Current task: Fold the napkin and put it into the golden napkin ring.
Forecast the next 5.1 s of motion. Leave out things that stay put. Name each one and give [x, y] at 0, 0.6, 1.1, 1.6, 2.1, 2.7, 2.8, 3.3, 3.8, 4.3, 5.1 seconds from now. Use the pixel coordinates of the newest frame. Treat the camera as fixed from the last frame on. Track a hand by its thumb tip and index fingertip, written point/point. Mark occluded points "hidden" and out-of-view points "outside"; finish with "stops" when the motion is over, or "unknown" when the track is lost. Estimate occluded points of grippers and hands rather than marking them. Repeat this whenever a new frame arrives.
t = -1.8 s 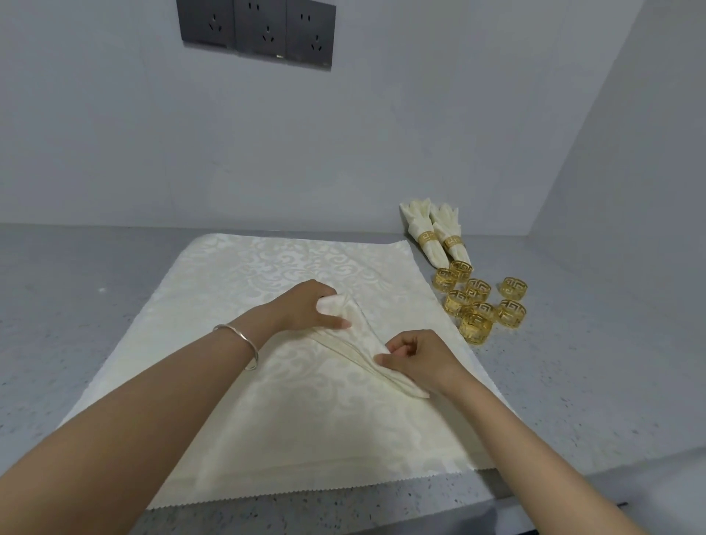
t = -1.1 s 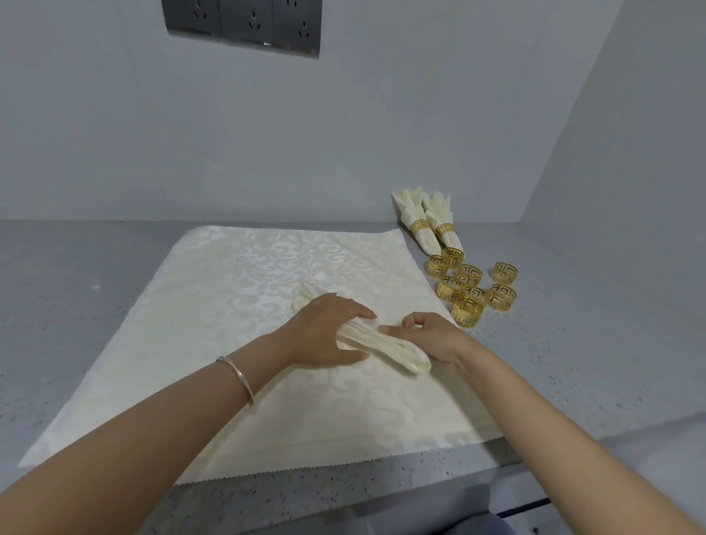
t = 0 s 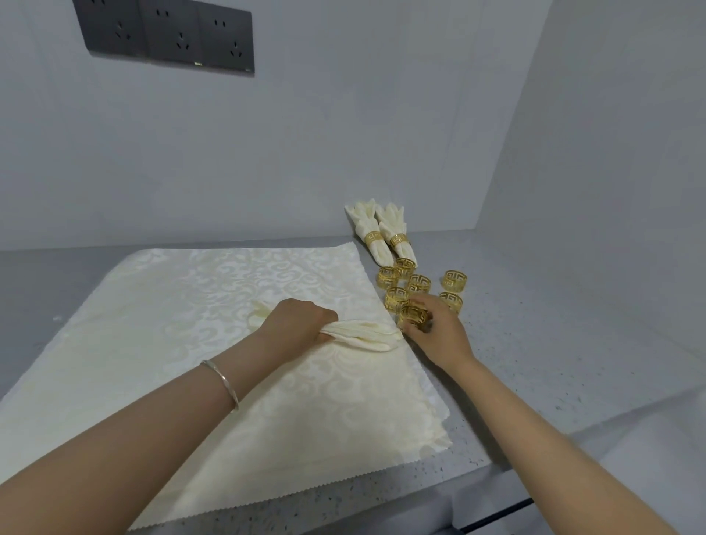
cream patterned cloth napkin: [333, 329] [318, 321] [312, 340] [322, 331] [322, 336] [333, 303] [341, 298] [396, 260] [427, 226] [422, 237] [420, 238]
golden napkin ring: [415, 315] [340, 325] [326, 340] [316, 327] [319, 328] [330, 297] [340, 293] [394, 255] [427, 225] [420, 236] [420, 238]
left hand: [339, 324]/[328, 320] [324, 318]/[314, 314] [338, 358]/[340, 321] [321, 343]/[327, 318] [286, 310]/[255, 294] [322, 263]/[294, 251] [338, 256]/[320, 247] [390, 219]/[375, 221] [390, 235]/[393, 227] [392, 231]/[387, 228] [268, 409]/[269, 348]
right hand: [400, 320]/[408, 296] [348, 313]/[351, 311] [356, 331]/[358, 327] [372, 339]/[376, 336] [330, 335]/[344, 325] [321, 294]/[337, 294] [330, 290]/[347, 289] [387, 249]/[400, 251] [424, 222]/[430, 232] [420, 228]/[434, 237] [312, 384]/[310, 363]

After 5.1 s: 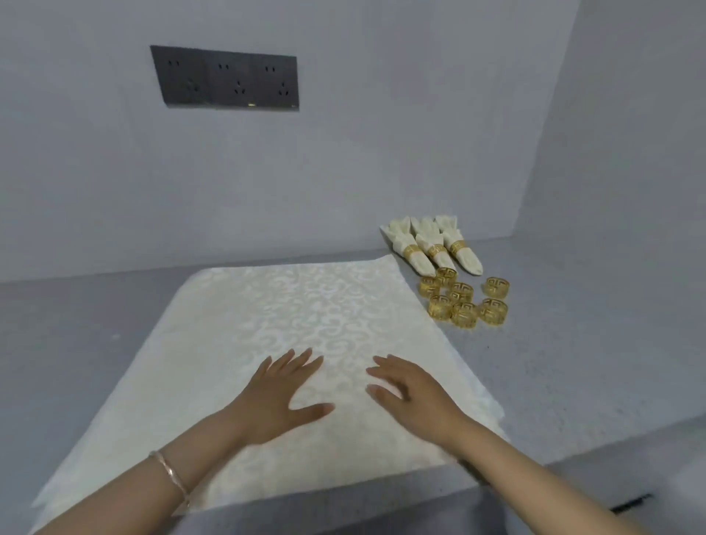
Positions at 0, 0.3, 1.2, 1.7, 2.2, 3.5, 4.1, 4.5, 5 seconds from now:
cream patterned cloth napkin: [292, 359] [292, 359] [308, 329] [312, 325] [323, 353] [323, 351] [318, 335] stops
left hand: [331, 406]/[325, 352] [302, 474]/[307, 400] [250, 436]/[260, 424] [226, 399]/[171, 409] [214, 401]/[197, 417] [222, 295]/[218, 295] [284, 339]/[278, 319] [278, 344]/[268, 319] [222, 347]/[201, 325]
right hand: [368, 385]/[364, 367] [356, 464]/[346, 423] [364, 430]/[355, 425] [386, 393]/[423, 408] [404, 395]/[410, 403] [368, 288]/[376, 290] [300, 329]/[299, 310] [299, 340]/[303, 319] [388, 332]/[400, 312]

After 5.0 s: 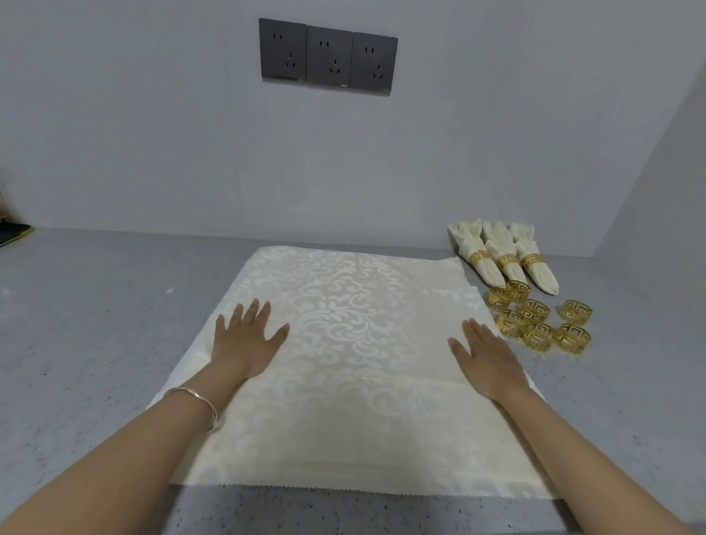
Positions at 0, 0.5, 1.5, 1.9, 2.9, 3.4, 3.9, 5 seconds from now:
cream patterned cloth napkin: [359, 322] [346, 325] [344, 321] [357, 323] [372, 328] stops
left hand: [285, 325]/[267, 300] [281, 324]/[260, 299] [276, 312]/[242, 283] [284, 303]/[286, 282] [301, 325]/[294, 305] [305, 333]/[293, 306] [305, 332]/[293, 305] [331, 326]/[328, 303]
right hand: [452, 340]/[465, 320] [380, 314]/[392, 293] [267, 274]/[287, 269] [332, 315]/[320, 312] [354, 361]/[347, 354] [313, 318]/[306, 299] [335, 302]/[342, 285] [352, 369]/[337, 345]

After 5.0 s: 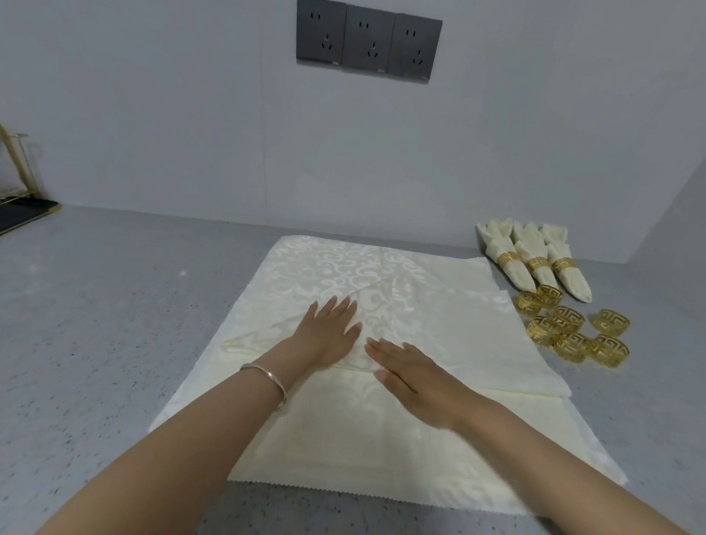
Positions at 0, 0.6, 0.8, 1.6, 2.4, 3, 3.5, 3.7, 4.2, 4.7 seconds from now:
left hand: [357, 322]/[353, 298] [401, 323]/[381, 292] [403, 325]/[381, 292] [393, 315]/[392, 294] [401, 326]/[396, 300] [402, 327]/[394, 300] [406, 328]/[394, 300] [405, 352]/[393, 319] [410, 368]/[403, 367] [414, 359]/[403, 362]
right hand: [379, 369]/[363, 343] [451, 304]/[464, 286] [458, 302]/[478, 287] [463, 302]/[462, 301] [413, 340]/[404, 352] [446, 346]/[441, 319] [500, 380]/[498, 345] [466, 386]/[455, 349] [479, 381]/[449, 358] [465, 265]/[471, 257]

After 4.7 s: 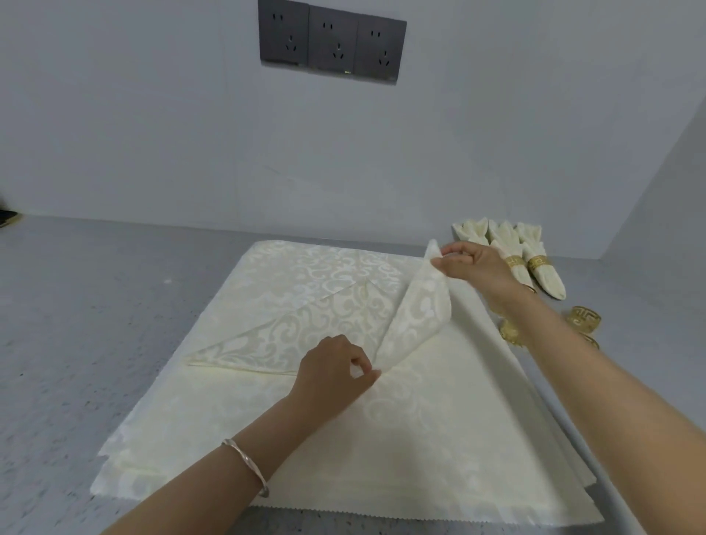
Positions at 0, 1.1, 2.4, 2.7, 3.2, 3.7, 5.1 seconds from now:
cream patterned cloth napkin: [370, 325] [353, 328] [354, 333] [356, 337] [356, 350] [378, 327] [390, 337]
left hand: [383, 364]/[373, 367] [379, 357]/[387, 324] [372, 315]/[373, 318] [347, 323]/[360, 320] [302, 349]/[325, 349] [324, 333]/[301, 333] [391, 346]/[364, 310]
right hand: [434, 266]/[440, 258] [407, 294]/[393, 283] [358, 387]/[348, 369] [375, 388]/[368, 385] [405, 389]/[400, 382] [397, 371]/[409, 370] [423, 314]/[427, 306]

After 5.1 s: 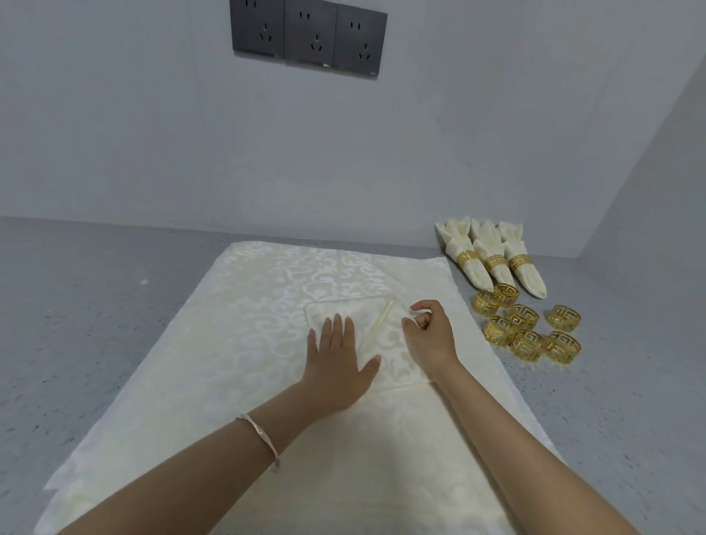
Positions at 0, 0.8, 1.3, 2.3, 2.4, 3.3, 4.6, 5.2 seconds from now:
cream patterned cloth napkin: [373, 342] [372, 344] [368, 346] [358, 340] [358, 340] [394, 370] [397, 384] [388, 381]
left hand: [374, 352]/[346, 315] [365, 352]/[354, 320] [358, 352]/[360, 321] [361, 353]/[370, 325] [363, 352]/[361, 310] [357, 363]/[334, 321] [383, 362]/[384, 323] [359, 429]/[386, 386]
right hand: [407, 318]/[411, 310] [384, 322]/[378, 302] [403, 373]/[391, 342] [397, 337]/[406, 341] [396, 337]/[407, 340] [393, 331]/[407, 324] [445, 428]/[425, 402] [435, 433]/[429, 406]

